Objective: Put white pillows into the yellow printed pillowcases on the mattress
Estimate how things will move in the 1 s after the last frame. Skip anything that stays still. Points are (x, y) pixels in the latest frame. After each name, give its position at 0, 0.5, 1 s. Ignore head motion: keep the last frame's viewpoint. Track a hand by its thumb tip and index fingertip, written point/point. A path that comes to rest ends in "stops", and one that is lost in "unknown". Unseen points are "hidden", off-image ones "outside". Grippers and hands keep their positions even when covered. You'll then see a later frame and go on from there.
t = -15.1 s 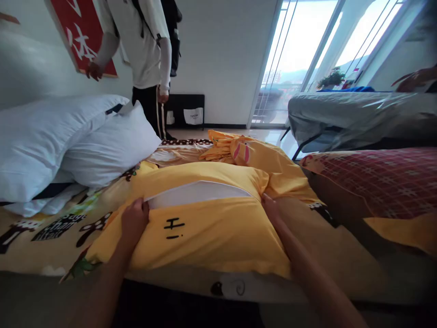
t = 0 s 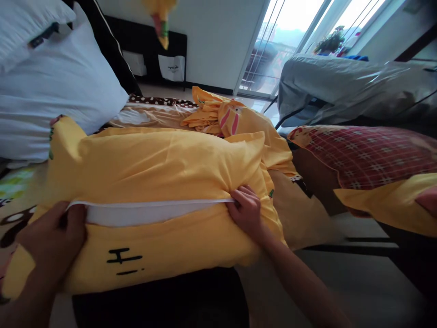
yellow "Hi" pillowcase with white pillow inside: (160, 205) (141, 215) (153, 209)
right hand: (232, 194)/(237, 207) (254, 159)/(245, 156) (227, 156)/(223, 156)

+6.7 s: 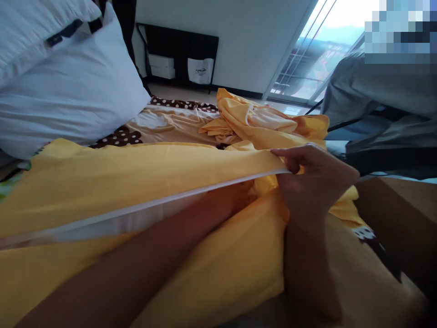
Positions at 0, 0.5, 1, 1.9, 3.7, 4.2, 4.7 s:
yellow "Hi" pillowcase with white pillow inside: (150, 223) (147, 224) (172, 223) (157, 222) (139, 269) (144, 213) (131, 244)
right hand: (278, 162)/(271, 155) (261, 148)/(259, 154) (245, 142)/(246, 146) unknown

